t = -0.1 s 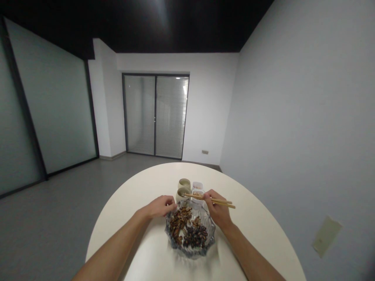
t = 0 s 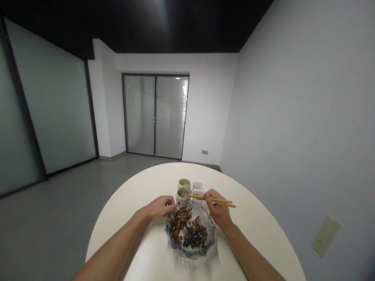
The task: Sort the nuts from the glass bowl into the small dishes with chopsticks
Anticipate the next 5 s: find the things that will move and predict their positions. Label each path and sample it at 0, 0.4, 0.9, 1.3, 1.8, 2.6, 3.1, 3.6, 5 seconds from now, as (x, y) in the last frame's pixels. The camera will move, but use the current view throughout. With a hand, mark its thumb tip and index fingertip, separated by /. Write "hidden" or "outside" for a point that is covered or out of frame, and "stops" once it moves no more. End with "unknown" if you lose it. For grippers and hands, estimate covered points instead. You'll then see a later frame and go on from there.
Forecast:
pair of wooden chopsticks: (210, 200) (213, 200) (214, 192) (218, 207) (219, 208) (219, 208) (213, 212) (220, 208) (220, 211)
right hand: (205, 193)/(204, 201) (205, 193)/(206, 200) (207, 186)/(208, 194) (211, 200)/(212, 207) (215, 198)/(210, 201) (213, 201)/(210, 201) (208, 206)/(208, 212) (212, 202)/(211, 210) (212, 209)/(211, 207)

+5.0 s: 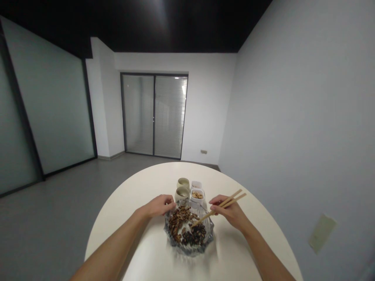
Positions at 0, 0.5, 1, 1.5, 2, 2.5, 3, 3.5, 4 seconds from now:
pair of wooden chopsticks: (218, 209) (222, 200) (211, 179) (208, 181) (219, 193) (214, 205) (206, 211) (207, 209) (214, 205)
right hand: (210, 207)/(209, 205) (213, 195)/(213, 195) (202, 174)/(202, 175) (200, 178)/(200, 180) (210, 188)/(211, 190) (208, 197)/(211, 200) (199, 206)/(199, 210) (199, 202)/(200, 207) (205, 196)/(206, 201)

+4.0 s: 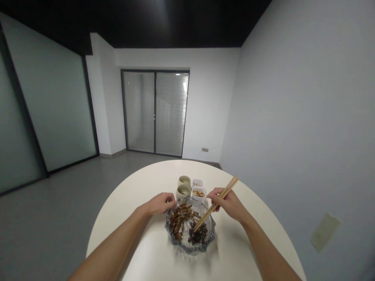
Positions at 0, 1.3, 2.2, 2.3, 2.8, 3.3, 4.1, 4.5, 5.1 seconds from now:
pair of wooden chopsticks: (216, 204) (216, 209) (212, 205) (211, 205) (208, 208) (210, 209) (215, 211) (216, 209) (213, 210)
right hand: (208, 195)/(208, 200) (207, 200)/(217, 206) (201, 201)/(210, 203) (200, 201)/(209, 203) (195, 210)/(207, 210) (197, 213)/(208, 211) (201, 210)/(213, 216) (202, 207)/(213, 215) (199, 211)/(208, 217)

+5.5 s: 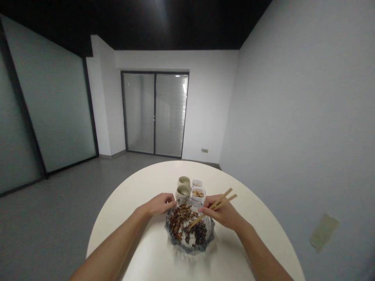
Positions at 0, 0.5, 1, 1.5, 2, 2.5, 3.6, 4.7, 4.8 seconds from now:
pair of wooden chopsticks: (212, 210) (210, 209) (210, 209) (216, 186) (203, 181) (214, 193) (207, 208) (210, 207) (213, 205)
right hand: (198, 209)/(207, 216) (197, 210)/(203, 216) (196, 209)/(201, 215) (203, 180)/(204, 187) (195, 177)/(196, 183) (204, 185)/(208, 197) (196, 205)/(203, 214) (199, 203)/(207, 214) (201, 201)/(209, 213)

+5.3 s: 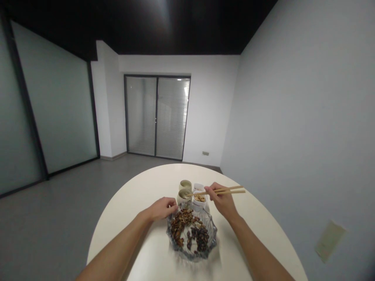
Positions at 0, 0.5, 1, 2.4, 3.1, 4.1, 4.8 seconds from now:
pair of wooden chopsticks: (216, 192) (218, 196) (219, 206) (222, 206) (224, 203) (216, 212) (215, 211)
right hand: (205, 186)/(210, 197) (208, 190)/(212, 201) (207, 201)/(212, 211) (211, 196)/(210, 208) (214, 193)/(211, 205) (208, 201)/(211, 216) (203, 208)/(209, 217)

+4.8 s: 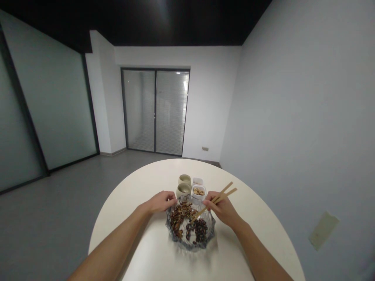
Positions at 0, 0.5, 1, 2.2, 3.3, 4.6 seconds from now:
pair of wooden chopsticks: (213, 203) (215, 203) (224, 190) (212, 176) (221, 201) (222, 202)
right hand: (202, 200)/(207, 209) (203, 199)/(207, 209) (212, 183)/(213, 194) (204, 170)/(204, 178) (212, 193)/(215, 207) (211, 195)/(217, 209)

